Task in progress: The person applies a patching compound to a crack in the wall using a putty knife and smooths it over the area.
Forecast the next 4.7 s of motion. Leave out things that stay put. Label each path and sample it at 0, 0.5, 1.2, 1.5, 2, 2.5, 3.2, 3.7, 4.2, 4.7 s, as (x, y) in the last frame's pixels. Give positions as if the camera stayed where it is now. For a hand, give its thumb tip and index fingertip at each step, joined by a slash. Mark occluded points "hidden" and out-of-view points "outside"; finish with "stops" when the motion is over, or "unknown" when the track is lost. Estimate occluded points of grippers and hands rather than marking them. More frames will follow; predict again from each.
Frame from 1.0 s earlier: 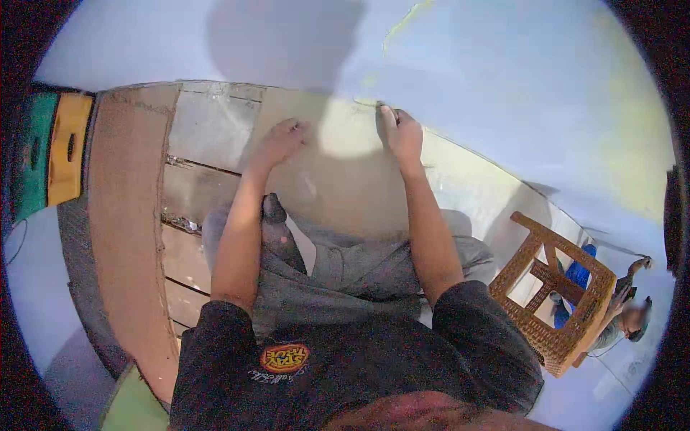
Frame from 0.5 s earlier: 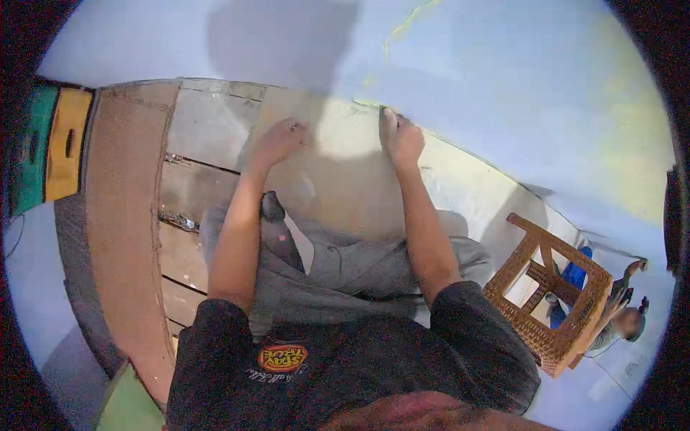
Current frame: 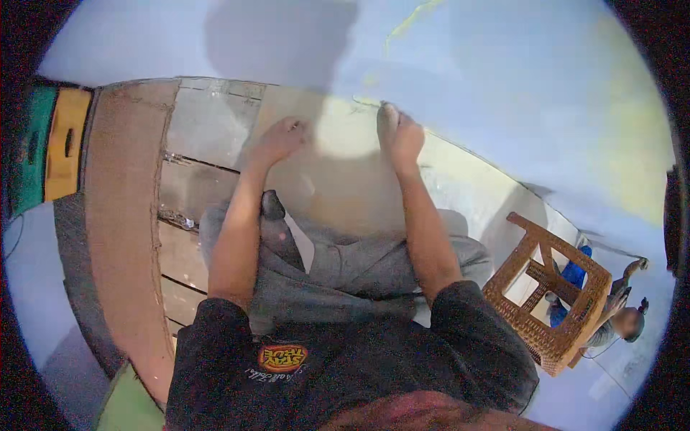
small narrow putty knife: (388, 108) (385, 107) (381, 108) (380, 109) (384, 105) (408, 95) (385, 115) (397, 120) (401, 161) (348, 202)
left hand: (305, 136)/(303, 129) (303, 134)/(299, 127) (303, 137)/(299, 129) (303, 139)/(302, 128) (301, 139)/(304, 129) (312, 127)/(305, 118) (315, 129)/(312, 124) (344, 142)/(336, 135) (380, 176)/(377, 170) (316, 139)/(349, 147)
right hand: (388, 108)/(393, 117) (388, 105)/(390, 110) (384, 104)/(388, 110) (386, 104)/(390, 108) (385, 101)/(386, 111) (393, 98)/(396, 102) (383, 108)/(392, 117) (403, 134)/(394, 140) (396, 175)/(397, 176) (343, 209)/(348, 198)

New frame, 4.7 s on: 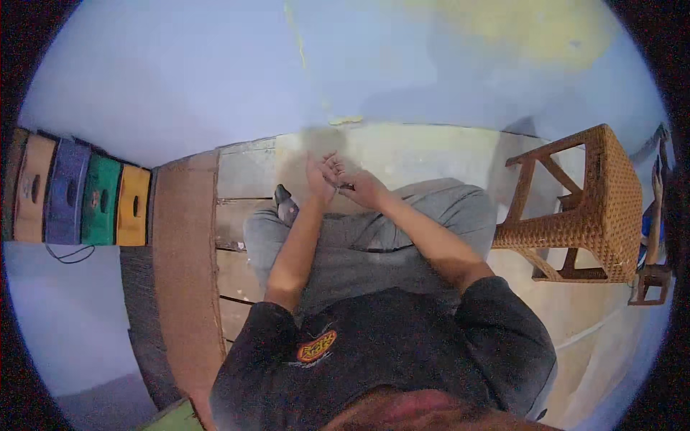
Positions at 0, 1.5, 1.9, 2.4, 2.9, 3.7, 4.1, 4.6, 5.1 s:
small narrow putty knife: (345, 185) (338, 152) (341, 150) (341, 149) (339, 149) (318, 135) (338, 133) (335, 129) (338, 122)
left hand: (309, 149)/(335, 150) (334, 151)/(340, 157) (340, 152)/(345, 158) (346, 154)/(349, 159) (346, 158)/(345, 161) (311, 130)/(321, 140) (329, 129)/(340, 132) (327, 126)/(342, 130) (329, 122)/(346, 125)
right hand: (343, 191)/(344, 182) (349, 165)/(357, 170) (351, 162)/(355, 174) (352, 163)/(358, 175) (350, 164)/(354, 177) (353, 149)/(358, 161) (372, 131)/(374, 140) (363, 134)/(366, 141) (362, 141)/(365, 146)

